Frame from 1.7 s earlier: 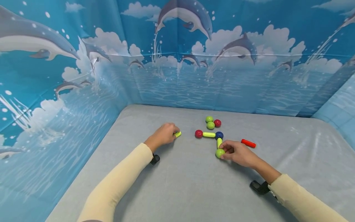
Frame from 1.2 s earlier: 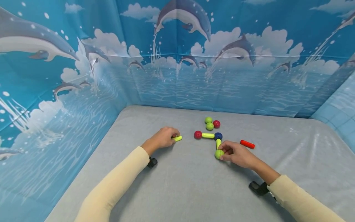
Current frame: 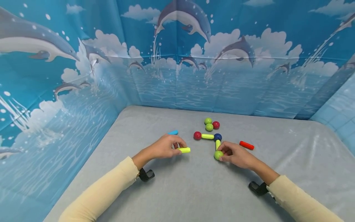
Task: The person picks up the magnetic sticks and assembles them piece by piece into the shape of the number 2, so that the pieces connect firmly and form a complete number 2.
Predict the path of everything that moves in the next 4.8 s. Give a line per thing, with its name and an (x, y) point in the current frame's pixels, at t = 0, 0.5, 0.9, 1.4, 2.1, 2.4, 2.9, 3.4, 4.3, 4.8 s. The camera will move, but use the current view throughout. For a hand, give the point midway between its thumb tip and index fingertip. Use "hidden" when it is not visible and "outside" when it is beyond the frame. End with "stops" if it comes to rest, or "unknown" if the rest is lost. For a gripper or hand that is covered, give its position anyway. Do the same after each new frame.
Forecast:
yellow-green magnetic stick: (184, 150) (186, 150) (191, 149) (199, 151) (205, 152) (209, 154) stops
left hand: (190, 151) (191, 150) (196, 149) (205, 151) (211, 152) (214, 154) (213, 155) (213, 154) (215, 127) (215, 130)

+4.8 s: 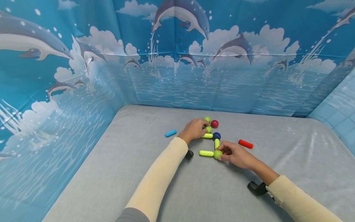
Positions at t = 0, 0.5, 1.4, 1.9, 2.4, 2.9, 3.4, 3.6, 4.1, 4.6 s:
green magnetic ball: (208, 129) (207, 129) (201, 124) (195, 122) (191, 123) (176, 142) (171, 147) (173, 149) (183, 148) (191, 148)
left hand: (214, 128) (214, 127) (208, 123) (202, 121) (198, 122) (183, 140) (177, 147) (180, 148) (190, 147) (198, 147)

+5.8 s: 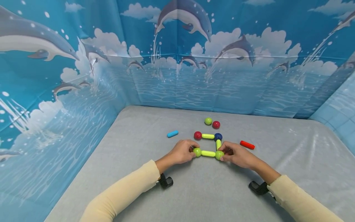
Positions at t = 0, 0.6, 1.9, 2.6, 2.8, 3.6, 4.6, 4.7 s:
light blue magnetic stick: (172, 134) (172, 134) (173, 133) (174, 134) (174, 134) (168, 144) (188, 159) (191, 160)
left hand: (204, 152) (204, 152) (180, 132) (182, 134) (182, 134) (176, 141) (195, 154) (197, 155)

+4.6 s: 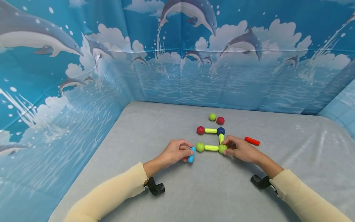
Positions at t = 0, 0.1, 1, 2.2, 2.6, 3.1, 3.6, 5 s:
light blue magnetic stick: (191, 155) (195, 156) (199, 155) stops
left hand: (199, 151) (201, 152) (205, 151) (200, 144) (205, 145) (205, 143) stops
right hand: (228, 150) (228, 150) (228, 149) (227, 149) (227, 148) (226, 146) (226, 146) (226, 119)

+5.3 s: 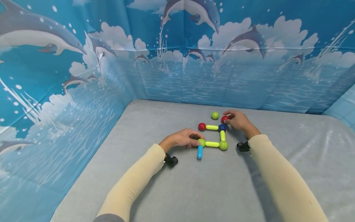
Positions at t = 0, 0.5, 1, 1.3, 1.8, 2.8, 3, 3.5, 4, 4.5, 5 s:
red magnetic ball: (225, 120) (230, 119) (237, 137) (240, 142) (226, 157) (202, 163) (201, 163) (200, 162) (198, 163) stops
right hand: (230, 118) (234, 120) (240, 137) (244, 141) (230, 157) (207, 164) (206, 163) (206, 163) (206, 164) (206, 164) (223, 156)

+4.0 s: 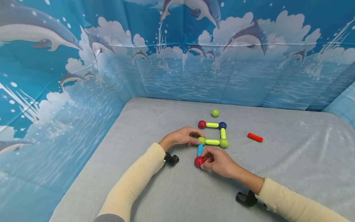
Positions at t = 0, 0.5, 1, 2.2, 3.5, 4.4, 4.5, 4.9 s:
red magnetic stick: (255, 138) (255, 138) (255, 138) hidden (255, 140) (246, 146) (243, 147) (233, 155)
left hand: (208, 140) (208, 140) (208, 140) (207, 141) (207, 141) (203, 165) stops
right hand: (206, 163) (207, 162) (224, 154) (242, 139) (261, 140) (251, 147) (248, 148) (237, 155)

